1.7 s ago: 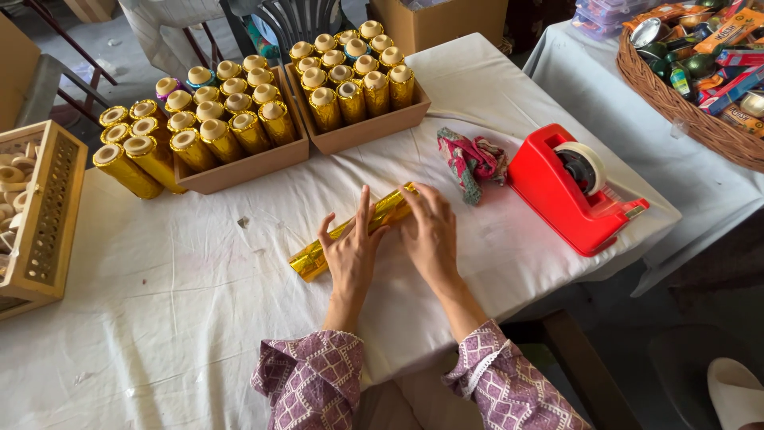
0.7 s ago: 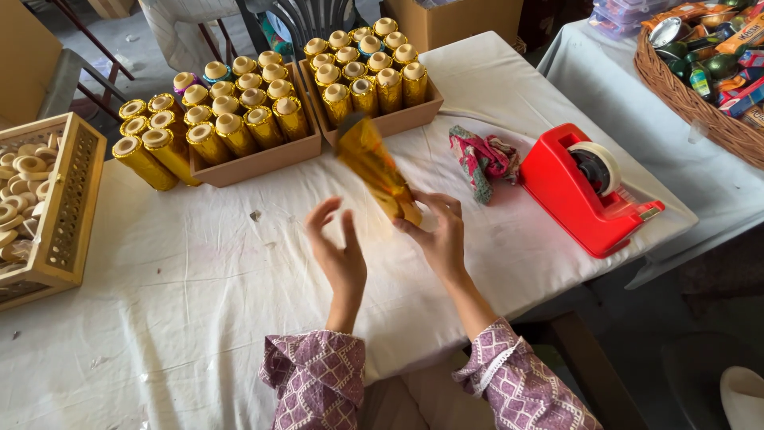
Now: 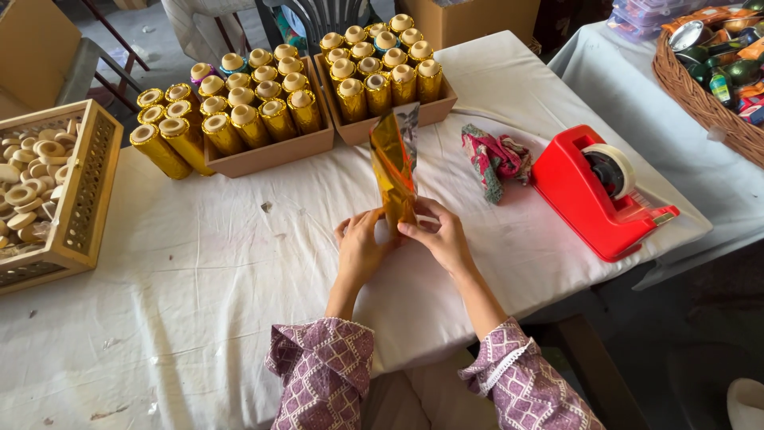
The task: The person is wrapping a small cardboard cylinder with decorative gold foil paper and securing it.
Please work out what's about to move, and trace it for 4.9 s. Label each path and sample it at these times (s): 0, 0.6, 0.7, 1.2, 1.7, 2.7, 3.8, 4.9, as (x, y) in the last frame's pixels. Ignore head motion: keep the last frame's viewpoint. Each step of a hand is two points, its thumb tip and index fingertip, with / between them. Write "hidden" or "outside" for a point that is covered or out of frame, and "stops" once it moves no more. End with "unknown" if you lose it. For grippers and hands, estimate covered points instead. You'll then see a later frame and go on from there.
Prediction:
gold foil-wrapped cardboard cylinder: (398, 197) (406, 198) (405, 197) (400, 200) (395, 200) (397, 204) (396, 205) (394, 214)
right hand: (402, 225)/(408, 200) (404, 222)/(412, 200) (403, 225)/(411, 199) (399, 228)/(408, 201) (394, 229)/(406, 195) (395, 203)/(407, 174) (399, 201)/(404, 185) (400, 211)/(403, 201)

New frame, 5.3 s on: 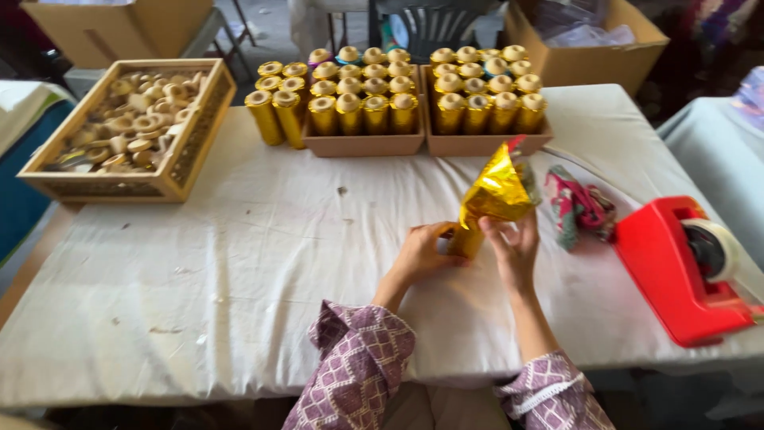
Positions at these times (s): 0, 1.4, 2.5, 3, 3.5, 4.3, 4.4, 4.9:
left hand: (467, 264)/(461, 228) (473, 257)/(469, 226) (473, 255)/(470, 222) (475, 260)/(470, 227) (476, 259)/(469, 226) (477, 264)/(470, 228) (477, 264)/(471, 227) (468, 206)/(477, 199)

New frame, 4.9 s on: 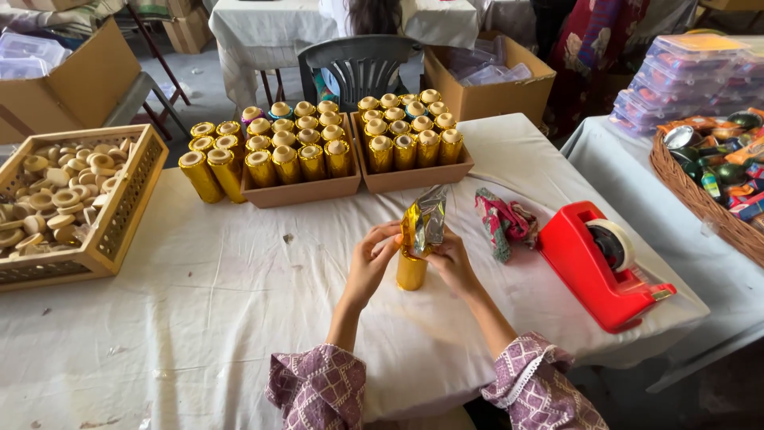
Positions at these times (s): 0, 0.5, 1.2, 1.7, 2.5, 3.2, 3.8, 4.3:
left hand: (399, 238)/(407, 231) (410, 251)/(414, 248) (426, 255)/(397, 208) (426, 254)/(385, 205) (430, 260)/(416, 225) (429, 258)/(406, 213) (429, 260)/(408, 216) (422, 284)/(396, 220)
right hand: (415, 253)/(411, 244) (418, 252)/(427, 225) (428, 236)/(429, 231) (506, 229)/(509, 174) (445, 252)/(429, 219) (440, 257)/(432, 224) (432, 248)/(436, 232) (420, 264)/(434, 217)

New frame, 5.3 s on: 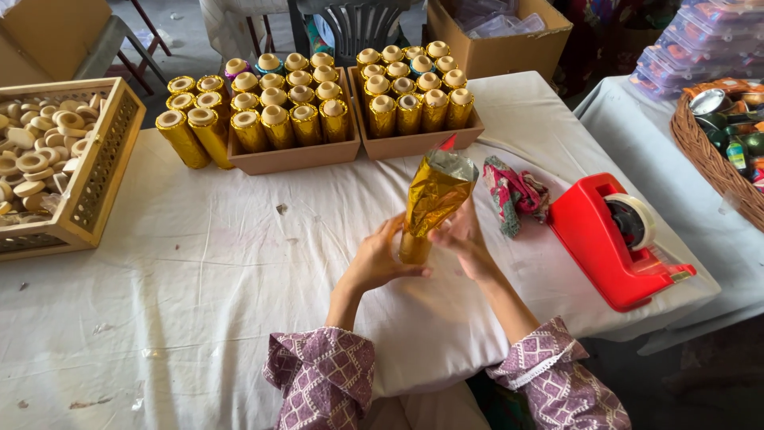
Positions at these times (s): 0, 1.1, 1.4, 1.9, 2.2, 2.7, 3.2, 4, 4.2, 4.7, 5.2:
gold foil-wrapped cardboard cylinder: (421, 231) (410, 226) (397, 229) (388, 245) (384, 246) (399, 244) (410, 227) (405, 232) (402, 234) (419, 233) (418, 228)
blue-handled scissors: hidden outside outside outside outside outside outside (657, 350) (646, 348) (727, 336) (423, 310)
left hand: (428, 274)/(411, 218) (422, 252)/(413, 232) (410, 255)/(400, 233) (415, 271)/(408, 237) (414, 271)/(405, 237) (414, 267)/(400, 235) (423, 253)/(412, 226) (419, 250)/(405, 225) (419, 249)/(404, 225) (432, 251)/(417, 227) (383, 246)/(399, 224)
right hand: (440, 231)/(453, 174) outside outside outside outside outside outside (629, 285)/outside (709, 303)/outside outside (424, 279)/(431, 247)

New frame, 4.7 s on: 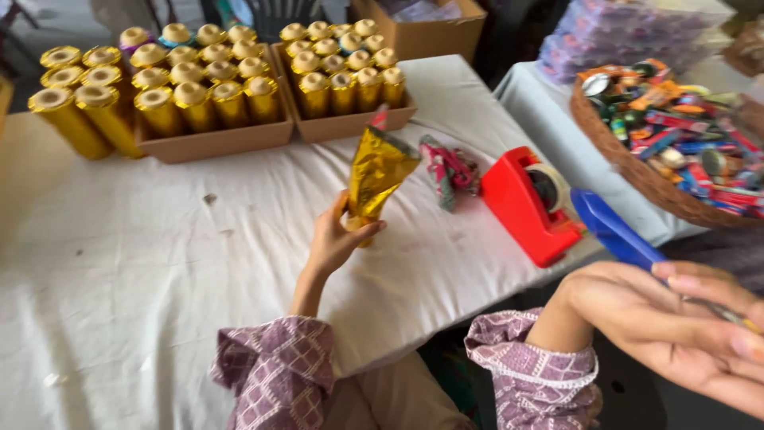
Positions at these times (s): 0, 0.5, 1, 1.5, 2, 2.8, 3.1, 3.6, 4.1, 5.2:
blue-handled scissors: (651, 257) (390, 273) (361, 254) (339, 256) (344, 279) (498, 234) (490, 216) (453, 169) (429, 161) (423, 156)
left hand: (382, 222)/(365, 200) (338, 218)/(349, 196) (311, 186)/(329, 198) (269, 182)/(283, 200) (280, 186)/(287, 230) (394, 172)/(359, 72) (402, 172)/(364, 56) (396, 155)/(383, 66) stops
right hand: outside (381, 248)/(384, 217) (409, 254)/(387, 266) (375, 272)/(383, 236) (390, 308)/(373, 286) (488, 272)/(489, 251) (476, 261)/(491, 220) (461, 228)/(473, 176) (436, 216)/(452, 176) (433, 194)/(451, 171)

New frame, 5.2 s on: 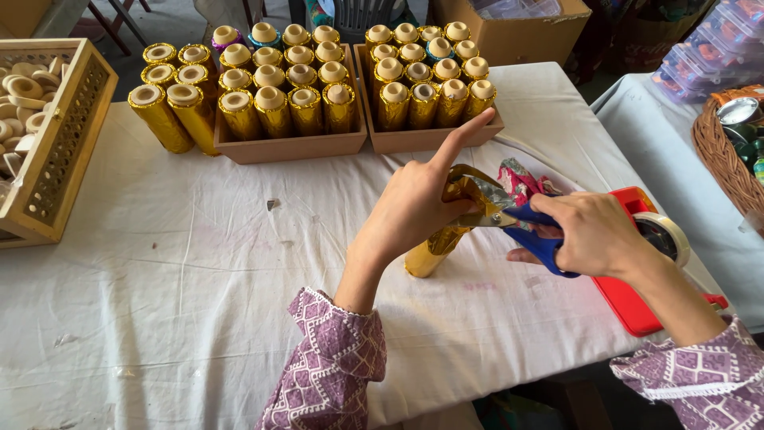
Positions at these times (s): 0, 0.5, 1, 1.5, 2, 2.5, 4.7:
blue-handled scissors: (516, 220) (510, 220) (512, 212) (508, 222) (507, 222) (521, 249) (520, 282)
left hand: (478, 209)/(482, 107) (480, 208)/(487, 110) (480, 208)/(483, 105) (481, 212)/(486, 108) (484, 211)/(487, 106) (413, 129)/(388, 80) unknown
right hand: (514, 248)/(541, 223) (499, 250)/(528, 216) (538, 225)/(535, 205) (496, 247)/(511, 198) (504, 226)/(521, 203) (529, 278)/(547, 254) (474, 233)/(487, 214)

